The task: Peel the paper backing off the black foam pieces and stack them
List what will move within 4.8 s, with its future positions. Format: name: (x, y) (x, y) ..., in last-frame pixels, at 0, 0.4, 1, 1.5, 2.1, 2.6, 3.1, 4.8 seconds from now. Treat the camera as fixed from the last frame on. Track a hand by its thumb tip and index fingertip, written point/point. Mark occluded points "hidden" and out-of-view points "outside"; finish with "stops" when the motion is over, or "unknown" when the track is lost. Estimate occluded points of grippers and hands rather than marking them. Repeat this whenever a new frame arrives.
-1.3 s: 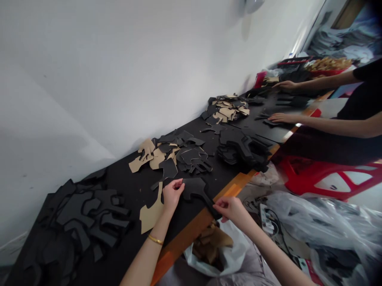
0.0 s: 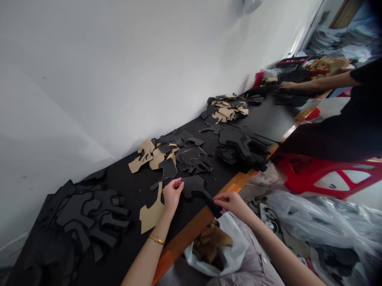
black foam piece with long stem: (195, 186) (195, 186) (193, 184) (192, 184) (185, 187) (197, 187) (200, 187) hidden
thick black foam base piece: (199, 195) (199, 195) hidden hidden hidden (199, 188) (204, 188) (202, 185)
left hand: (183, 183)/(182, 179) (183, 183)/(182, 179) (183, 184)/(184, 179) (180, 183)/(181, 179) (171, 181)/(173, 179) (186, 181)/(184, 180) (185, 180)/(184, 180) (143, 227)/(153, 218)
right hand: (213, 201)/(213, 202) (213, 197)/(216, 195) (184, 204)/(182, 184) (184, 204)/(183, 183) (184, 204)/(181, 185) (208, 181)/(206, 172) (215, 187)/(212, 174) (221, 214)/(212, 212)

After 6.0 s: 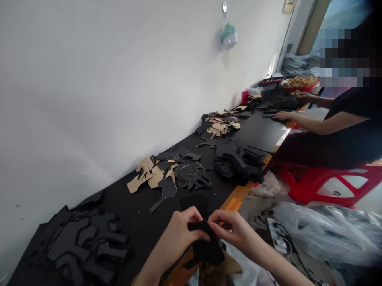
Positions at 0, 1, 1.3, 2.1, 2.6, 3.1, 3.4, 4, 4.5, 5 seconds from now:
black adhesive foam cutout: (206, 242) (210, 240) (219, 242) (169, 189) (196, 201) (197, 202) (192, 201) (192, 206) stops
tan paper backing: hidden (210, 231) (219, 224) (238, 260) (220, 266) stops
left hand: (208, 237)/(203, 229) (209, 237)/(214, 241) (204, 252)/(212, 261) (155, 188)/(153, 181) (184, 197)/(183, 192) (185, 203)/(184, 201) (184, 207)/(185, 201) stops
right hand: (207, 224)/(208, 232) (214, 231)/(213, 235) (221, 208)/(220, 217) (244, 252)/(246, 252) (226, 243)/(220, 234) (229, 228)/(225, 225) (228, 222)/(224, 216) (225, 237)/(222, 231) stops

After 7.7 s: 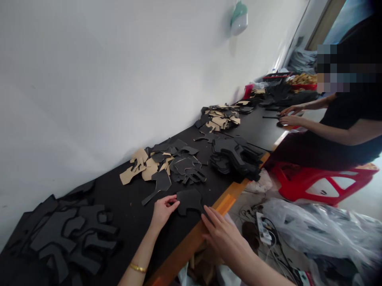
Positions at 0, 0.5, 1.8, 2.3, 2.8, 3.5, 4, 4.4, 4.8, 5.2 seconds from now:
black adhesive foam cutout: (190, 200) (188, 200) hidden (185, 203) (191, 198) (236, 160) hidden hidden hidden hidden
black foam cutout with thin handle: (162, 181) (162, 181) (162, 181) (162, 181) (162, 181) (159, 182) (189, 201) (197, 226) (196, 244) (190, 245)
right hand: (203, 233)/(201, 217) (182, 225)/(181, 200) unknown

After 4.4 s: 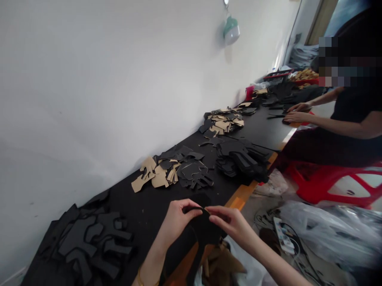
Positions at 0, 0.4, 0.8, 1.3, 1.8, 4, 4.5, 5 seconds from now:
black foam cutout with thin handle: (206, 228) (205, 245) (200, 246) (202, 249) (207, 228) (179, 237) (173, 206) (196, 197)
tan paper backing: hidden hidden hidden hidden (211, 217) (201, 256) (219, 250) (217, 260)
left hand: (202, 211)/(201, 210) (206, 228)/(203, 222) (205, 222)/(202, 223) (207, 230)/(203, 220) (209, 236)/(208, 237) unknown
right hand: (209, 215)/(206, 213) (204, 218)/(207, 227) (203, 219)/(204, 226) (202, 222)/(208, 228) (210, 211)/(213, 219) (191, 232)/(196, 238) (224, 258)/(229, 261) (230, 260)/(232, 269)

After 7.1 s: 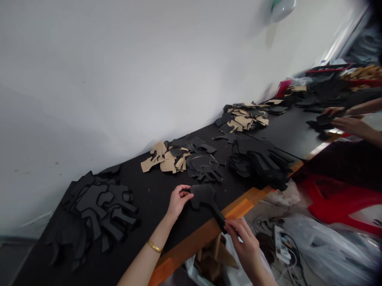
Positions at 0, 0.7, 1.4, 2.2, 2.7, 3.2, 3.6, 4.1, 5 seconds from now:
left hand: (194, 195)/(190, 189) (194, 195)/(190, 189) (193, 194)/(190, 188) (194, 194)/(191, 188) (194, 194)/(191, 188) (194, 194)/(192, 189) (194, 194)/(192, 188) (192, 187)/(191, 189) (195, 187)/(197, 180)

